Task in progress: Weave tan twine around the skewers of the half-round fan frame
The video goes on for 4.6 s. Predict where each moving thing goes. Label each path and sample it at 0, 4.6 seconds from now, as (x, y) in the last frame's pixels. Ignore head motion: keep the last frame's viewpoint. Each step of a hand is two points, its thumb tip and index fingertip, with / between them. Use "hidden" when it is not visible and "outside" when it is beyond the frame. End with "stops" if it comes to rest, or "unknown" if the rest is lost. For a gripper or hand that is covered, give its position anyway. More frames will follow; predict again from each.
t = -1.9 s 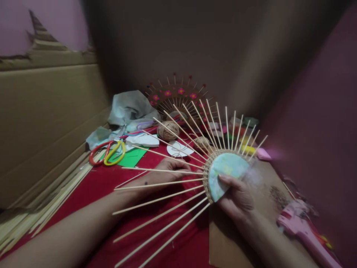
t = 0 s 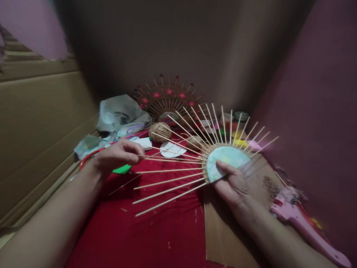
tan twine strand: (165, 159) (180, 182)
left hand: (139, 160)/(141, 159) (170, 191)/(169, 197)
right hand: (215, 163)/(220, 150) (208, 172)/(209, 157)

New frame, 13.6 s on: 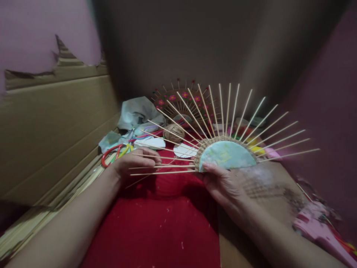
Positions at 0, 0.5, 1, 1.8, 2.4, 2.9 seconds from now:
half-round skewer fan frame: (220, 143) (224, 142) (234, 138) (236, 137) (225, 142) (224, 143)
tan twine strand: (174, 162) (167, 161) (168, 162) (191, 159) (185, 165) (191, 166)
left hand: (156, 165)/(160, 163) (146, 164)/(147, 166) (140, 167)/(143, 166) (187, 162)/(191, 168) (196, 175)/(199, 178) (192, 169)/(191, 186)
right hand: (203, 164)/(203, 152) (205, 160)/(207, 148) (208, 157)/(211, 153) (209, 157)/(212, 151) (202, 162)/(198, 163) (201, 163)/(201, 162)

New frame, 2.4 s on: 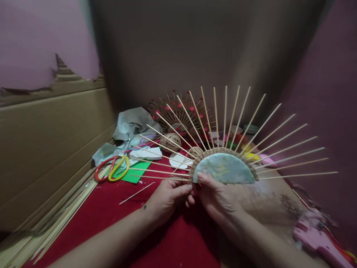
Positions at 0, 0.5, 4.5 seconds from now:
half-round skewer fan frame: (220, 153) (220, 153) (229, 144)
left hand: (194, 187)/(197, 190) (190, 180)/(189, 199) unknown
right hand: (199, 173)/(195, 175) (198, 175)/(199, 172) (216, 158)/(214, 158)

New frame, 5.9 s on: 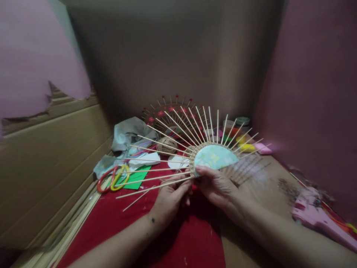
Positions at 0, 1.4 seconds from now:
right hand: (196, 170)/(194, 169) (198, 166)/(201, 161)

